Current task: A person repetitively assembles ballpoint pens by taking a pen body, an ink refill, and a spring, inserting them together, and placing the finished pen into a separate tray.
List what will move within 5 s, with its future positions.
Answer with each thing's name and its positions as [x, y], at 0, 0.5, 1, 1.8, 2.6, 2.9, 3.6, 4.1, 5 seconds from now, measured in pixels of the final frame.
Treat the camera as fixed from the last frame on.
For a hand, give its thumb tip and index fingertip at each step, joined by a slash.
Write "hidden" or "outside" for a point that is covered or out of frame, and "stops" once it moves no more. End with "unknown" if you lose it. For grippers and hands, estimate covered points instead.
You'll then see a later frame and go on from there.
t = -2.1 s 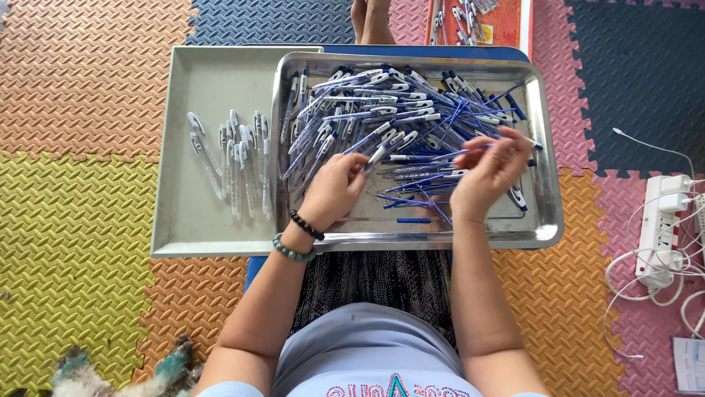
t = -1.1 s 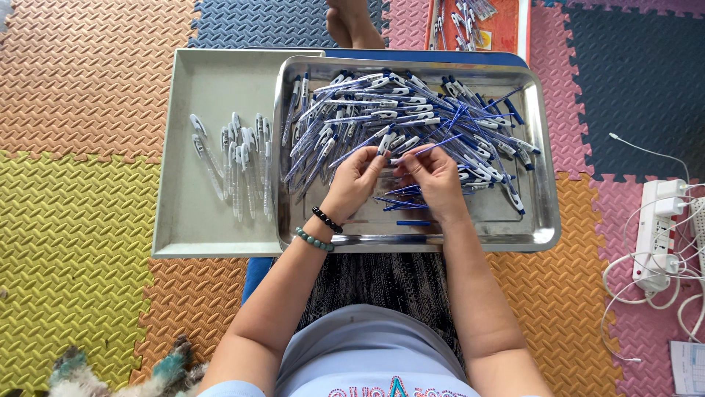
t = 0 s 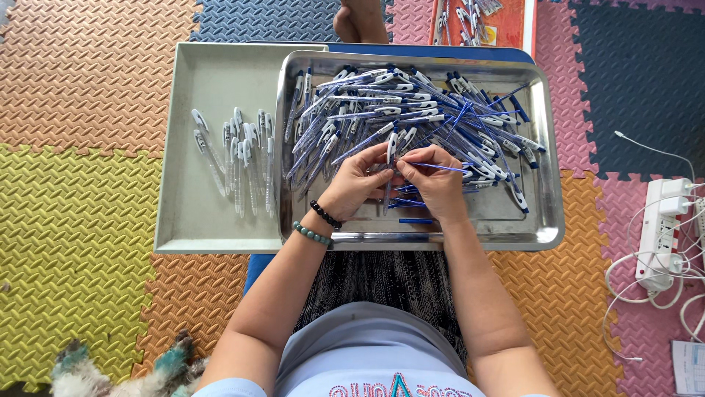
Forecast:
clear pen barrel with white clip: [389, 171] [391, 172] [391, 173] [392, 171] [398, 185] [399, 185] [399, 185] [398, 185] [394, 188]
blue ink refill: [434, 167] [433, 169] [432, 173] [433, 173] [452, 159] stops
left hand: [394, 171]/[393, 141] [395, 173]/[394, 144] [396, 173]/[393, 143] [395, 173]/[395, 148] [402, 193]/[409, 165] [402, 193]/[409, 165] [403, 192]/[410, 166] [401, 193]/[408, 166] [398, 193]/[405, 169]
right hand: [400, 162]/[409, 160] [396, 161]/[407, 161] [396, 162]/[407, 163] [399, 163]/[410, 164] [417, 148]/[414, 154] [416, 148]/[412, 154] [418, 147]/[415, 153] [419, 149]/[413, 153] [415, 153]/[416, 158]

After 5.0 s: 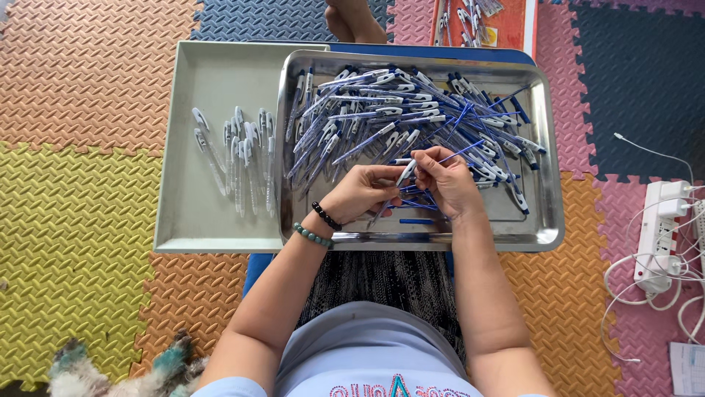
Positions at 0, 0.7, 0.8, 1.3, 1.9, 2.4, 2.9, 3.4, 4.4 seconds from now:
clear pen barrel with white clip: [395, 189] [399, 190] [398, 190] [395, 188] [391, 176] [391, 173] [392, 174] [392, 177] [400, 188]
blue ink refill: [454, 154] [452, 155] [452, 155] [454, 159] [435, 165] [434, 173] [433, 174] [449, 175] [454, 158]
left hand: [400, 193]/[406, 169] [403, 196]/[410, 172] [403, 197]/[409, 173] [401, 193]/[408, 169] [395, 175]/[394, 148] [397, 174]/[393, 148] [397, 175]/[393, 149] [399, 177]/[398, 151] [405, 196]/[411, 174]
right hand: [417, 154]/[417, 158] [423, 152]/[426, 163] [422, 152]/[426, 164] [420, 152]/[413, 154] [400, 163]/[408, 160] [397, 166]/[407, 164] [397, 165]/[407, 166] [412, 158]/[418, 156] [418, 151]/[419, 160]

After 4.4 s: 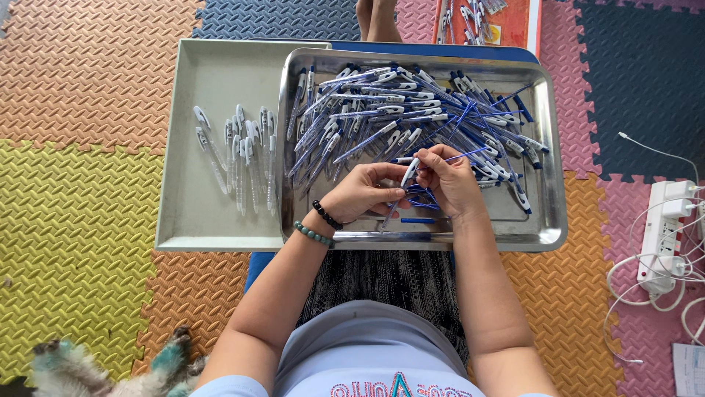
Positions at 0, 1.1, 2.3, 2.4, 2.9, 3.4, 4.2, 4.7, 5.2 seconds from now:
clear pen barrel with white clip: [402, 187] [401, 189] [385, 195] [382, 193] [377, 189] [379, 193] [385, 196] [373, 178] [381, 141]
blue ink refill: [456, 158] [456, 158] [468, 159] [466, 160] [456, 160] [452, 163] [506, 163] [506, 162] [466, 165]
left hand: [407, 195]/[413, 173] [405, 196]/[411, 172] [386, 189]/[402, 161] [385, 187]/[401, 159] [383, 172]/[400, 164] [385, 180]/[406, 155] [387, 181]/[395, 153] [379, 168]/[389, 167] [397, 169]/[403, 166]
right hand: [419, 150]/[421, 159] [418, 151]/[422, 159] [436, 137]/[441, 137] [437, 139]/[438, 147] [418, 149]/[416, 156] [411, 158]/[410, 161] [500, 134]/[495, 138] [492, 134]/[490, 138] [426, 152]/[423, 150]

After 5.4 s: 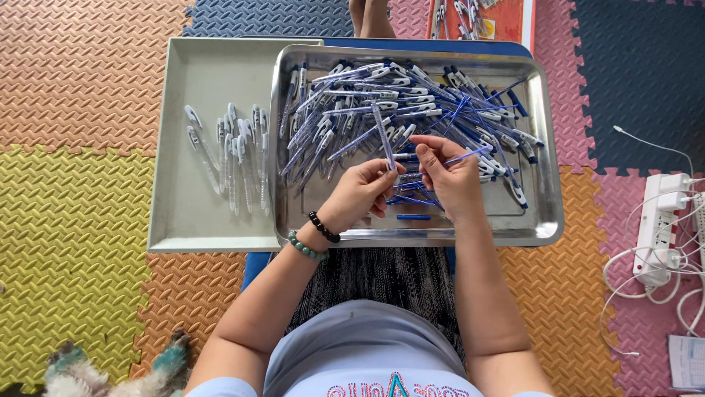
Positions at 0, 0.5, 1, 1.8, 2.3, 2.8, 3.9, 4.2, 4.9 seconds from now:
clear pen barrel with white clip: [383, 137] [414, 145] [425, 136] [389, 151] [387, 147] [382, 141] [363, 132] [371, 142] [375, 136]
blue ink refill: [456, 159] [448, 158] [454, 154] [438, 152] [451, 160] [432, 188] [444, 162] [444, 170] [438, 184]
left hand: [395, 172]/[401, 169] [390, 167]/[397, 163] [384, 157]/[402, 157] [388, 152]/[395, 147] [388, 148]/[394, 144] [388, 145]/[386, 140] [378, 135]/[373, 137] [381, 138]/[378, 147] [381, 143]/[387, 137]
right hand: [419, 145]/[414, 142] [403, 155]/[414, 158] [419, 138]/[424, 144] [418, 146]/[423, 137] [438, 155]/[448, 156] [409, 177]/[422, 182] [428, 157]/[431, 149] [428, 163]/[438, 165] [413, 173]/[424, 175]

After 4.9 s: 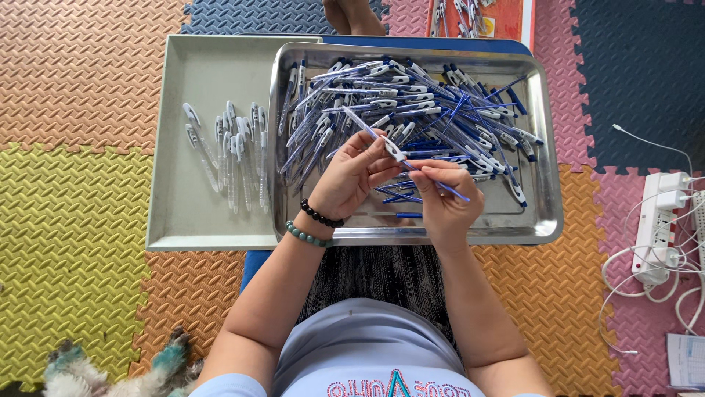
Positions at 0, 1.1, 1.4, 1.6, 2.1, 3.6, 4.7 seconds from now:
clear pen barrel with white clip: [374, 133] [386, 160] [394, 164] [394, 163] [394, 163] [403, 174] [383, 172]
blue ink refill: [437, 182] [479, 153] [474, 164] [472, 164] [468, 165] [439, 152] [419, 156]
left hand: [380, 141]/[386, 135] [391, 160]/[397, 150] [391, 167]/[401, 155] [391, 167]/[400, 157] [389, 166]/[399, 156] [353, 140]/[363, 129] [352, 155]/[357, 146]
right hand: [412, 170]/[423, 173] [473, 148]/[478, 150] [456, 159]/[463, 159] [454, 160]/[461, 159] [451, 158]/[458, 159] [407, 157]/[415, 156] [386, 161]/[394, 156]

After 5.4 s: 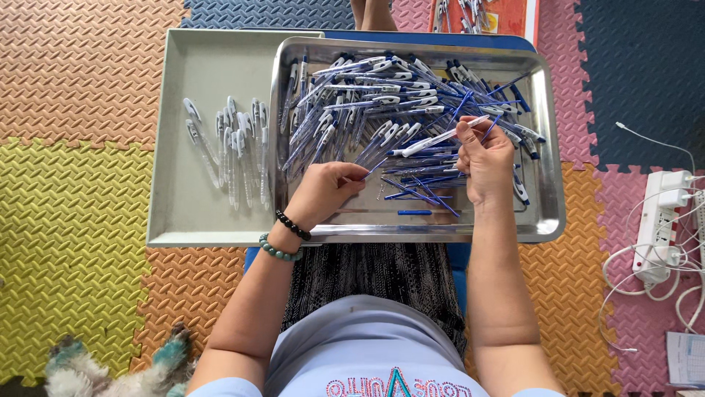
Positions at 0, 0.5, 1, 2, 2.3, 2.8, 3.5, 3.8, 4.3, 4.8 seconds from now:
clear pen barrel with white clip: [444, 137] [433, 143] [432, 142] [430, 146] [410, 158] [374, 182] [344, 139] [345, 139] [364, 145] [376, 148]
blue ink refill: [488, 131] [480, 134] [479, 136] [479, 136] [449, 151] [396, 195] [424, 154] [454, 159] [451, 161] [428, 152]
left hand: [361, 187]/[368, 174] [391, 169]/[396, 156] [398, 176]/[403, 166] [396, 177]/[406, 171] [373, 170]/[384, 157] [348, 161]/[362, 145] [339, 133]/[345, 127] [341, 137]/[344, 125] [358, 144]/[361, 134] [377, 150]/[373, 139]
right hand: [458, 120]/[461, 120] [438, 138]/[452, 111] [438, 138]/[450, 109] [437, 139]/[452, 113] [415, 164]/[426, 154] [370, 186]/[374, 177] [420, 157]/[403, 146] [448, 159]/[447, 139] [463, 156]/[464, 156] [452, 151]/[429, 144]

